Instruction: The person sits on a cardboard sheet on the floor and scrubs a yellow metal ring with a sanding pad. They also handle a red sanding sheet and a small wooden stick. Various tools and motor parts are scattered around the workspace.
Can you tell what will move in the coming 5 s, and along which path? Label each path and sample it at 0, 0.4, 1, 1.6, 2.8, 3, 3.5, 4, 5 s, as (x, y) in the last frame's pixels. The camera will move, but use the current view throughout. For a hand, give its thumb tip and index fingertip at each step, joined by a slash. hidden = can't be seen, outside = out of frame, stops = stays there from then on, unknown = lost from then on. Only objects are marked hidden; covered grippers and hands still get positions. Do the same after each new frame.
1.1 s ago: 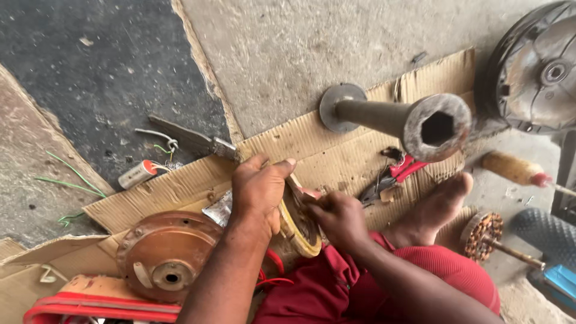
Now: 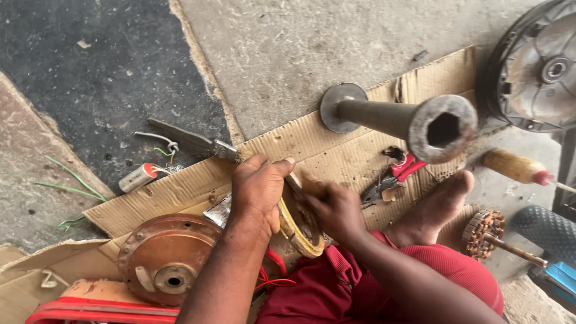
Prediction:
red sanding sheet: (311, 188) (308, 177) (290, 174) (290, 188) (315, 186) (314, 188) (300, 175) (295, 169) (308, 196)
left hand: (290, 158)/(266, 153) (291, 159)/(266, 153) (289, 156)/(279, 164) (287, 159)/(282, 161) (283, 152)/(278, 154) (283, 147)/(278, 153) (285, 147)/(277, 154) (284, 146)/(280, 158) (283, 145)/(275, 155)

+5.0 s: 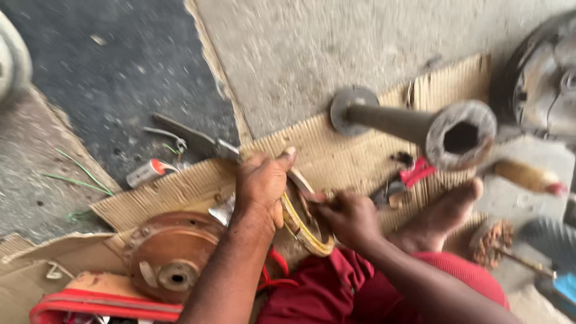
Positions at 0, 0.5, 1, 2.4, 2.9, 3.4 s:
yellow metal ring: (304, 214) (312, 229) (318, 236) (316, 237) (315, 233) (318, 241)
red sanding sheet: (316, 198) (312, 192) (328, 226) hidden hidden hidden
left hand: (292, 146)/(284, 155) (303, 175)/(299, 178) (322, 191)/(311, 185) (331, 207)/(303, 182) (334, 213)/(303, 185) (338, 216)/(309, 186)
right hand: (312, 205)/(326, 208) (320, 207)/(334, 210) (320, 221)/(334, 226) (323, 225)/(328, 228) (317, 235)/(328, 238) (324, 212)/(329, 218)

